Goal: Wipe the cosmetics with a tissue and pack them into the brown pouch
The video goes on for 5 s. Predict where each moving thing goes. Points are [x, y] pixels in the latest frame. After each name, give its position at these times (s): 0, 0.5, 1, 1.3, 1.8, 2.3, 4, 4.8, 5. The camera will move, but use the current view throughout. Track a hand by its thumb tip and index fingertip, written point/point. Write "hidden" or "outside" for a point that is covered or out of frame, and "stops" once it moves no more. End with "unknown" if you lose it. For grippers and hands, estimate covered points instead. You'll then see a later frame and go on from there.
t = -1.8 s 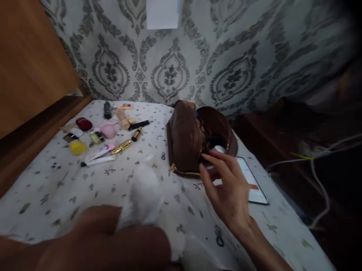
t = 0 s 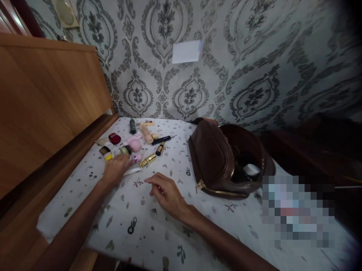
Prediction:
white tissue: [134, 165] [141, 164] [147, 163] [148, 166] hidden hidden hidden [132, 148] [149, 163]
cream-gold tube with white cap: [103, 142] [103, 142] [103, 142] [103, 142] [103, 142] [103, 142] hidden [142, 153] [157, 166]
left hand: [132, 159]/[126, 162] [148, 167]/[149, 160] [146, 168]/[149, 159] [149, 168]/[150, 159] [148, 165]/[158, 156] [135, 157]/[135, 156] unknown
right hand: [154, 185]/[143, 184] [157, 187]/[151, 188] [155, 197]/[146, 198] [147, 208]/[140, 208] [145, 214]/[140, 215] [145, 217]/[143, 221] [150, 205]/[143, 208] [153, 177]/[151, 167] [156, 178]/[155, 165]

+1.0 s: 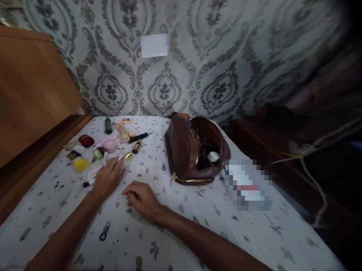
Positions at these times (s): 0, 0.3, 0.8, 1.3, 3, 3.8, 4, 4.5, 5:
white tissue: [123, 163] [124, 165] hidden hidden hidden [101, 149] [121, 163] [116, 164] [111, 166]
cream-gold tube with white cap: [74, 147] [74, 147] [74, 147] [74, 147] hidden [112, 153] [130, 165] [126, 172] [121, 180]
left hand: [122, 168]/[125, 158] [124, 167]/[126, 158] [123, 164]/[130, 154] [108, 157]/[109, 157] unknown
right hand: [131, 195]/[121, 198] [122, 208]/[115, 209] [120, 214]/[114, 216] [121, 217]/[119, 221] [125, 204]/[117, 208] [124, 176]/[125, 166] [127, 176]/[129, 164] [128, 179]/[130, 174] [122, 190]/[121, 177]

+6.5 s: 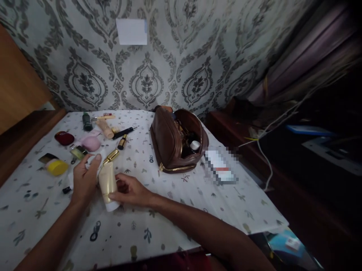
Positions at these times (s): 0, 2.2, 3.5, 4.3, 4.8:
white tissue: [94, 162] [111, 169] hidden [107, 164] [108, 163]
cream-gold tube with white cap: [108, 186] [122, 171] [125, 165] [130, 160] [130, 158]
left hand: [102, 154]/[100, 162] [119, 164]/[114, 160] unknown
right hand: [107, 199]/[109, 187] [116, 182]/[118, 167] [127, 168]/[123, 165] [134, 159]/[130, 159] [140, 153]/[139, 154]

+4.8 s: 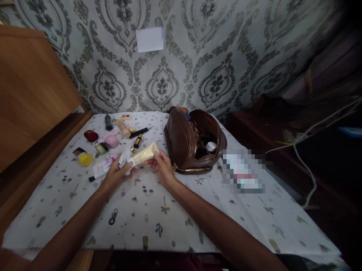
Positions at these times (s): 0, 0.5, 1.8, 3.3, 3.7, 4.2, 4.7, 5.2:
cream-gold tube with white cap: [144, 155] [145, 155] [255, 112] [194, 131] hidden hidden hidden hidden
left hand: [135, 162]/[132, 159] [134, 161]/[133, 160] [177, 146]/[191, 138] [181, 145]/[195, 137] [181, 145]/[196, 137] [182, 145]/[195, 138] [181, 146]/[199, 136] [178, 146]/[199, 135]
right hand: [154, 151]/[153, 153] [153, 151]/[152, 152] [291, 108]/[271, 106] [196, 125]/[196, 126] [197, 134]/[195, 134] [193, 138]/[187, 131] [193, 142]/[191, 131] [201, 140]/[196, 131]

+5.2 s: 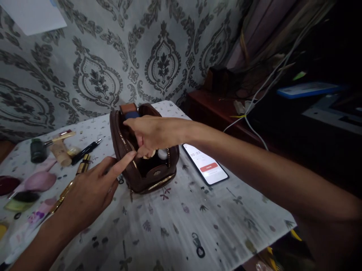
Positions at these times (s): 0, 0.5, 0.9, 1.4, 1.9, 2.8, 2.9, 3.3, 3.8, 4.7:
cream-gold tube with white cap: hidden [142, 164] hidden hidden hidden hidden hidden hidden [133, 142] [131, 141]
brown leather zip pouch: [145, 151] [143, 147] [140, 143] [140, 148] [143, 149] [144, 149] [143, 150] [144, 150] [144, 149] [141, 146]
left hand: [112, 173]/[133, 151] [112, 175]/[131, 153] [111, 174]/[129, 152] [114, 174]/[128, 151] [115, 174]/[130, 152] [114, 175]/[129, 152] [114, 175]/[126, 151] stops

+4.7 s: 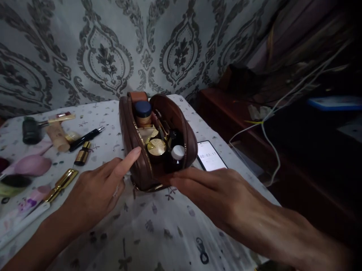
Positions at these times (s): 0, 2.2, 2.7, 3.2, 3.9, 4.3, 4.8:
white tissue: hidden hidden outside [25, 265] [49, 235] [71, 222] [59, 243]
small jar with yellow lid: hidden outside outside [71, 234] [64, 239] [79, 215] [70, 236]
brown leather zip pouch: [158, 142] [145, 154] stops
left hand: [119, 174]/[139, 148] outside outside [23, 240]/[47, 218] [50, 212]/[85, 197] [82, 232]/[77, 193] [66, 214]/[63, 226]

